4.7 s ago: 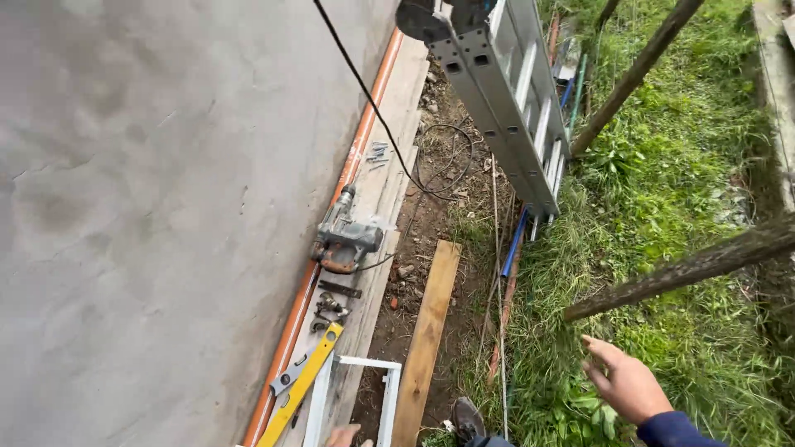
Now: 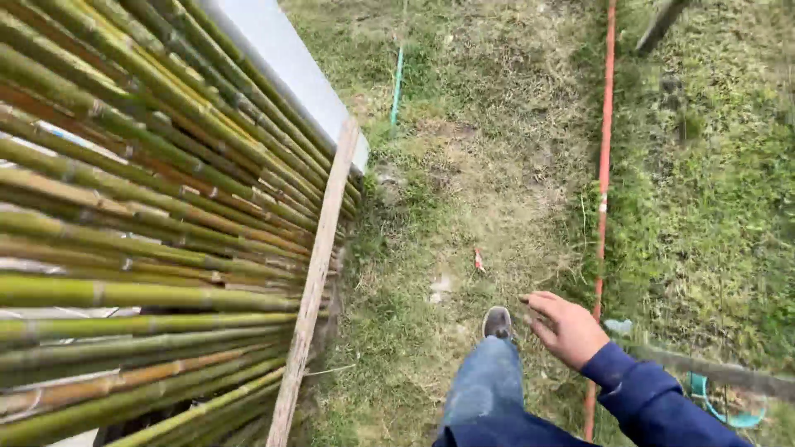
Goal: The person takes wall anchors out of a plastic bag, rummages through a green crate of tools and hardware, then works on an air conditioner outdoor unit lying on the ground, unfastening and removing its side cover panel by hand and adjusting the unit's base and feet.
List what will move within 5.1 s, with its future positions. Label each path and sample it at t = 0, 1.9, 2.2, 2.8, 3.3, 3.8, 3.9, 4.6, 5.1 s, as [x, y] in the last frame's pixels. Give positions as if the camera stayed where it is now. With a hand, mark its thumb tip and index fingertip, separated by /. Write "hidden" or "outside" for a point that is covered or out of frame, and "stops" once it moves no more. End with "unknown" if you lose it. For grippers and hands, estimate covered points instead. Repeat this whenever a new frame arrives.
right hand: [527, 321]/[521, 298] outside [98, 8]/[101, 11] [64, 91]/[68, 95] [137, 166]/[134, 173] [152, 170]/[153, 180] [154, 170]/[157, 174] [153, 171]/[157, 173] [144, 169]/[146, 177]

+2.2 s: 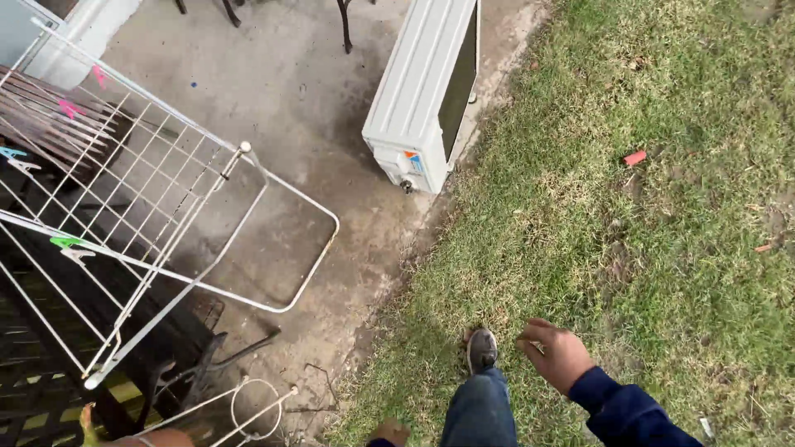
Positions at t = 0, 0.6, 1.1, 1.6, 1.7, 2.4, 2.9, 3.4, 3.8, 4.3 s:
right hand: [524, 348]/[524, 343] [514, 157]/[513, 157] [472, 172]/[464, 166] [469, 184]/[461, 179] [471, 184]/[468, 185] [473, 181]/[471, 183] [468, 178]/[460, 177] stops

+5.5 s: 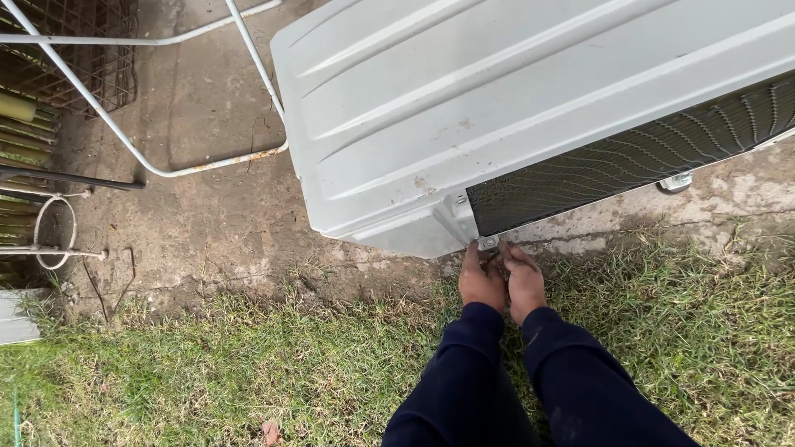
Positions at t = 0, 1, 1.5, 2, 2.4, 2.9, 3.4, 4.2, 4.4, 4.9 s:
left hand: [492, 263]/[482, 246] [504, 266]/[489, 246] [496, 267]/[486, 249] [499, 266]/[486, 242] [505, 272]/[494, 251] [539, 290]/[535, 280] [518, 288]/[514, 282] [514, 278]/[504, 278] [506, 276]/[492, 280] [653, 233]/[654, 213]
right hand: [511, 260]/[510, 249] [512, 260]/[511, 250] [515, 265]/[514, 254] [499, 265]/[494, 248] [522, 259]/[521, 256] [703, 192]/[733, 186] [677, 181]/[691, 185] [687, 183]/[703, 182] [686, 181]/[698, 181] [700, 187]/[711, 179]

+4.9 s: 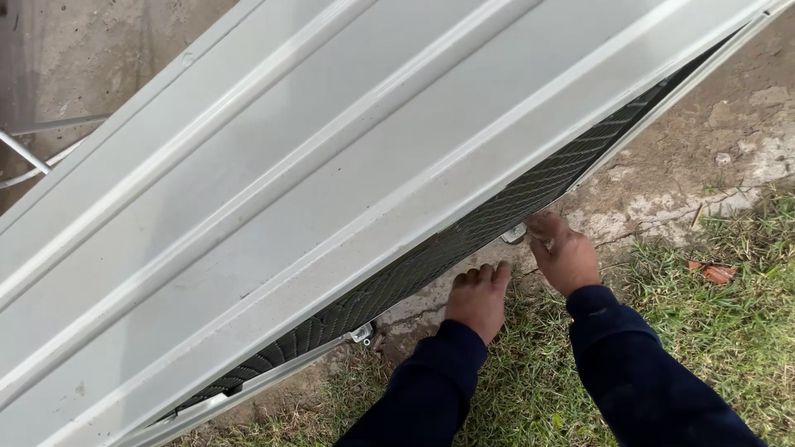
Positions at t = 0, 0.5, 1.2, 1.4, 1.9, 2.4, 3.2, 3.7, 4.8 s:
left hand: [498, 289]/[497, 267] [523, 233]/[540, 203] [504, 273]/[494, 237] [518, 275]/[498, 235] [532, 265]/[532, 241] [527, 271]/[506, 234] [530, 273]/[526, 244] [530, 278]/[507, 235] [536, 268]/[528, 251]
right hand: [528, 235]/[537, 223] [517, 265]/[521, 237] [528, 259]/[527, 227] [530, 254]/[530, 224] [534, 254]/[531, 222] [535, 257]/[535, 224] [543, 247]/[549, 220] [550, 240]/[552, 218] [550, 241]/[546, 221]

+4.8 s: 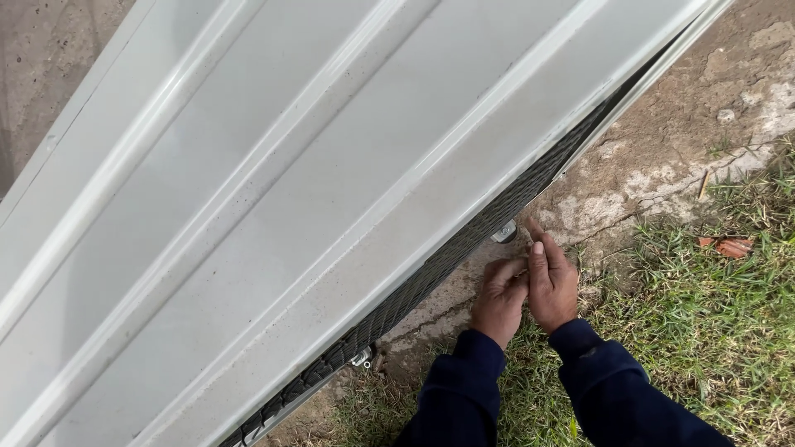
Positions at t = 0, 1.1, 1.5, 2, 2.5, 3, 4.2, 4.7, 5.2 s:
left hand: [528, 268]/[519, 248] [512, 251]/[505, 234] [497, 255]/[516, 246] [484, 253]/[504, 238] [477, 255]/[512, 245] [466, 259]/[491, 258] [465, 269]/[487, 270] [472, 278]/[487, 281] [473, 280]/[483, 284]
right hand: [537, 241]/[533, 217] [537, 239]/[530, 215] [539, 238]/[529, 215] [537, 242]/[527, 219] [534, 250]/[525, 223] [521, 255]/[517, 222] [513, 232]/[518, 219] [514, 232]/[521, 220] [504, 237]/[519, 221]

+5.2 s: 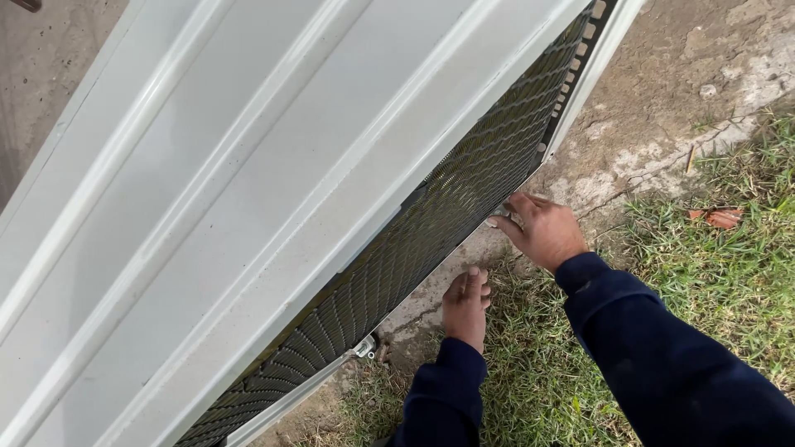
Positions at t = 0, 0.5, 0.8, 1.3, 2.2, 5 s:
left hand: [472, 269]/[483, 273] [481, 278]/[490, 284] [481, 284]/[488, 289] [456, 335]/[447, 331] [379, 359]/[388, 363] outside
right hand: [499, 224]/[513, 208] [508, 218]/[512, 207] [508, 216]/[513, 203] [500, 216]/[509, 211] [505, 224]/[516, 220] [152, 221]/[233, 280]

